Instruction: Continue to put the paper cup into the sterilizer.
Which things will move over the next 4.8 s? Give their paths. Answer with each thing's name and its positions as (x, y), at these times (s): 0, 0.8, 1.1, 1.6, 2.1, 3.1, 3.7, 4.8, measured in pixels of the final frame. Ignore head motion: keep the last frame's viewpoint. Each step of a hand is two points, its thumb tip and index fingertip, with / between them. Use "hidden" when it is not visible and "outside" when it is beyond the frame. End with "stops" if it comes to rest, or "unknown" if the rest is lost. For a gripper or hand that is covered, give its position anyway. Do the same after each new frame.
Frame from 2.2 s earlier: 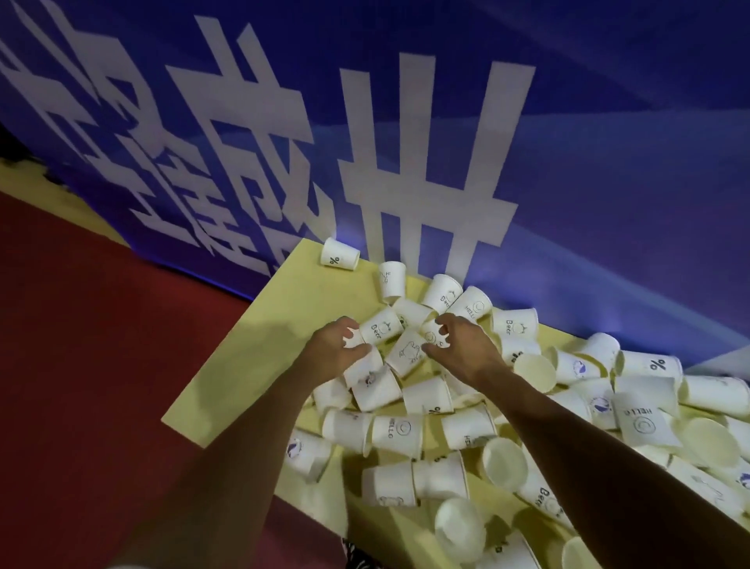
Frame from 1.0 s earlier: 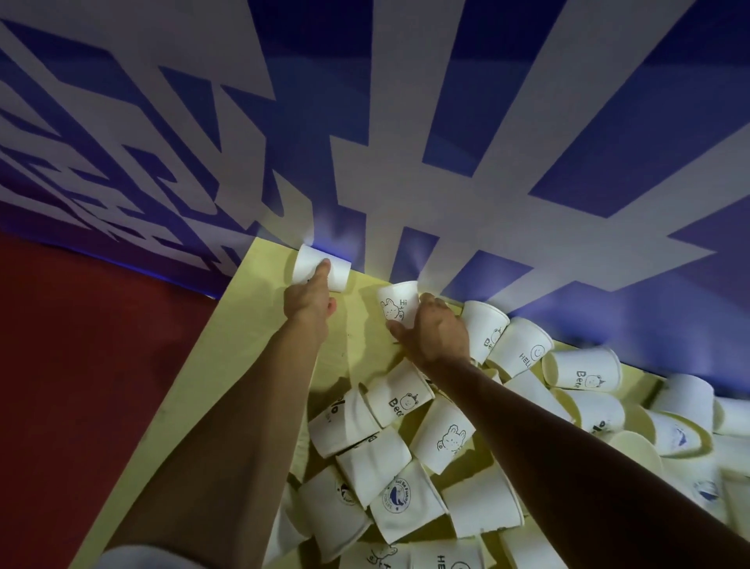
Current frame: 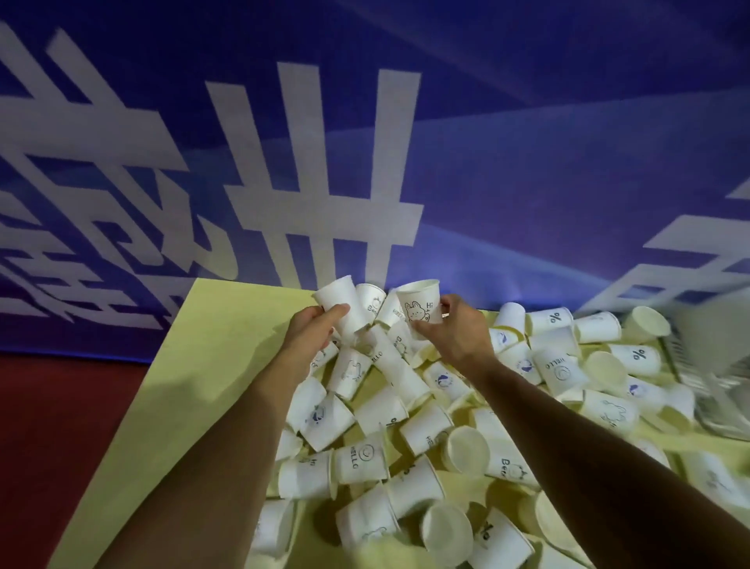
white paper cup with percent sign: (343, 305) (696, 410) (740, 399) outside outside outside outside outside
white paper cup with rabbit drawing: (420, 304) outside outside outside outside hidden hidden hidden
left hand: (345, 305)/(339, 318) (641, 394)/(598, 372) (682, 389)/(642, 366) outside/(716, 366) outside/(744, 386) outside outside (744, 406)/(706, 385)
right hand: (413, 320)/(435, 307) (744, 409)/outside outside outside outside outside outside outside

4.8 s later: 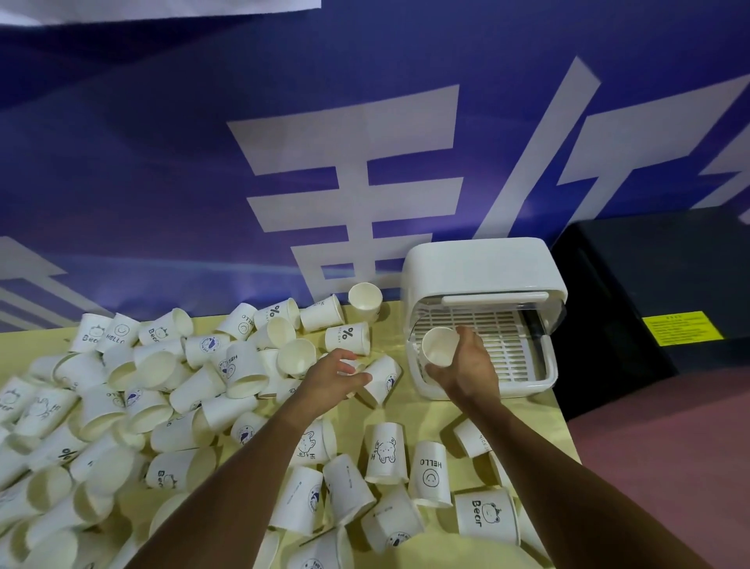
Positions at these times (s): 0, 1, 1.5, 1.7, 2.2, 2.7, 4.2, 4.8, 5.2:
white paper cup with percent sign: (439, 350) (412, 366) (412, 366) (412, 366) (412, 366) (412, 366) (412, 366) (412, 366) hidden
white paper cup with blue logo: outside outside outside outside outside outside (163, 441) (271, 398) (356, 374)
white paper cup: hidden outside outside outside outside outside (227, 437) (344, 405) (445, 350)
left hand: (370, 373)/(358, 356) (160, 428)/(158, 411) outside outside outside outside (157, 471)/(157, 426) (264, 424)/(263, 378) (351, 399)/(338, 364)
right hand: (424, 367)/(455, 334) (193, 416)/(216, 380) (29, 465)/(54, 424) outside/(4, 461) outside outside (215, 462)/(265, 412) (322, 421)/(372, 382) (422, 364)/(460, 331)

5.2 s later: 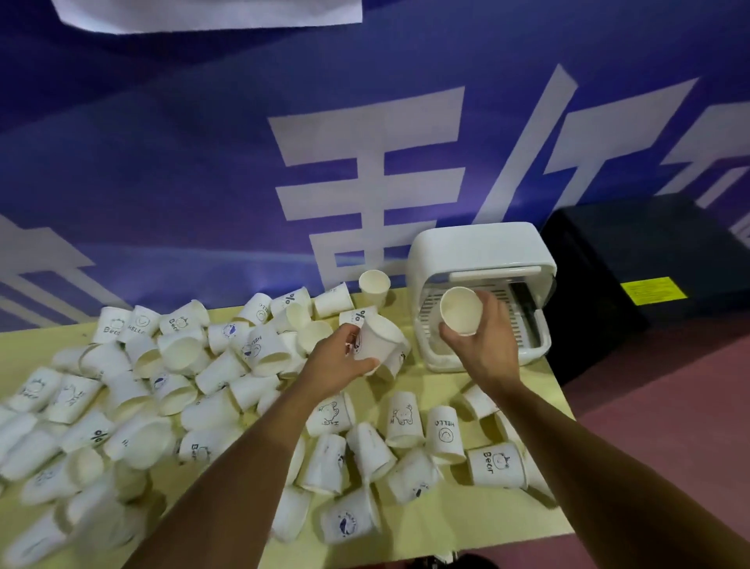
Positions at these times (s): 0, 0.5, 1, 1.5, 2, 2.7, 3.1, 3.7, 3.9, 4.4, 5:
white paper cup with blue logo: (379, 341) (397, 342) (413, 339) (457, 300) (453, 314) (453, 321) stops
left hand: (378, 361)/(362, 334) (400, 357)/(384, 330) (419, 356)/(402, 331) (407, 352)/(397, 330) (397, 355)/(389, 336) (304, 390)/(298, 377) (140, 465)/(138, 450) outside outside outside outside
right hand: (440, 325)/(471, 296) (446, 332)/(476, 298) (426, 332)/(443, 315) (450, 308)/(473, 282) (449, 326)/(473, 292) (335, 372)/(339, 341) (166, 443)/(181, 401) (4, 487)/(20, 445) outside outside outside

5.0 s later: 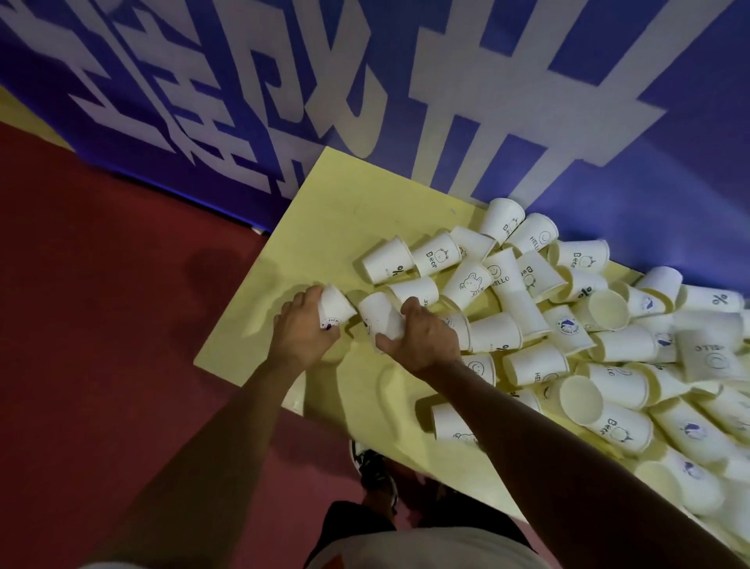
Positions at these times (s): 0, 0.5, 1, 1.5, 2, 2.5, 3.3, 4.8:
white paper cup with blue logo: (335, 306) (431, 294) (635, 394) outside outside outside outside outside
white paper cup: (381, 317) (514, 308) (732, 445) outside outside outside outside hidden
left hand: (335, 328)/(320, 288) (436, 318)/(417, 273) (654, 435)/(626, 373) outside outside outside outside outside
right hand: (377, 333)/(408, 313) (509, 335)/(543, 310) (735, 468)/outside outside outside outside outside outside

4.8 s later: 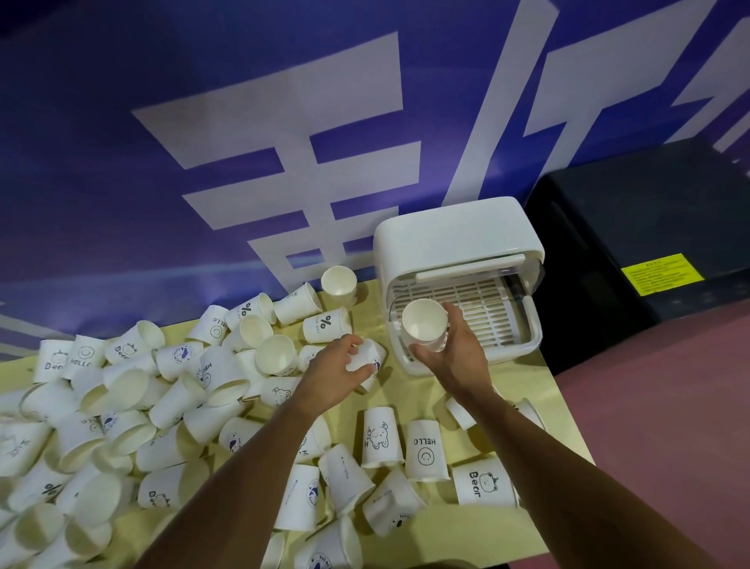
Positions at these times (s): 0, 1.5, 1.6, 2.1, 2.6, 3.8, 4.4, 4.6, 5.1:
white paper cup with blue logo: (424, 324) (410, 294) stops
white paper cup with HELLO smiley: (29, 534) (29, 534) (29, 534) (29, 534) hidden (5, 545) outside outside (8, 477)
white paper cup with percent sign: (41, 482) (41, 482) (41, 482) (41, 482) (41, 482) (26, 490) (18, 494) outside (44, 453)
left hand: (374, 365)/(362, 343) (312, 410)/(297, 383) (285, 425)/(269, 398) (98, 491)/(88, 463) outside outside outside outside outside
right hand: (409, 347)/(438, 306) (349, 383)/(370, 345) (319, 399)/(338, 361) (139, 462)/(166, 420) (26, 519)/(54, 468) (39, 492)/(27, 465) (46, 502)/(34, 472) outside/(8, 451) (23, 480)/(79, 425)

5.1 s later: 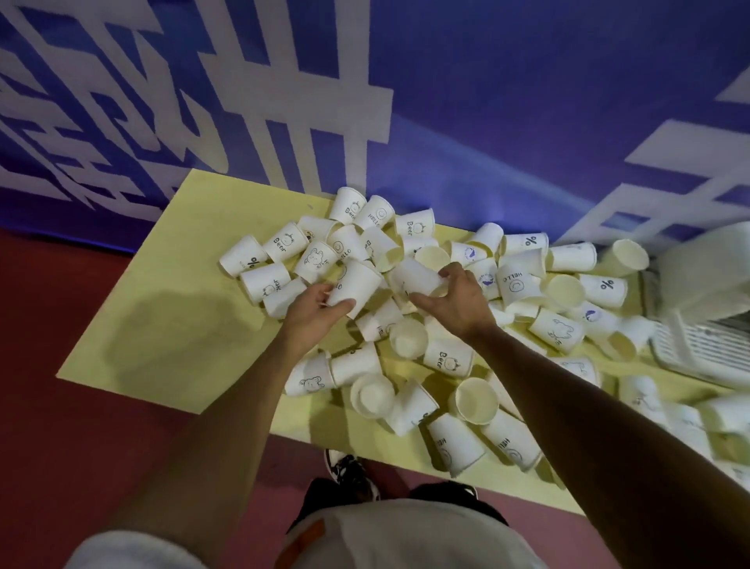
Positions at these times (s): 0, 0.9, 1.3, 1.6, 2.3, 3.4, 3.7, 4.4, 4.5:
white paper cup with HELLO smiley: (354, 286) (593, 315) (670, 322) (686, 325) (675, 333) outside (738, 338) (725, 338) (724, 340)
white paper cup with percent sign: (414, 282) (692, 350) outside outside (729, 339) hidden hidden hidden hidden
left hand: (354, 299)/(339, 289) (609, 346)/(578, 310) (685, 352)/(658, 318) (704, 351)/(676, 318) (692, 359)/(667, 326) (731, 359)/(710, 326) (705, 351)/(687, 323) (682, 356)/(661, 326) (683, 360)/(662, 330)
right hand: (410, 295)/(441, 273) (677, 361)/(711, 333) outside outside (721, 354)/(744, 327) outside (738, 353)/outside (721, 352)/outside (719, 354)/(749, 329)

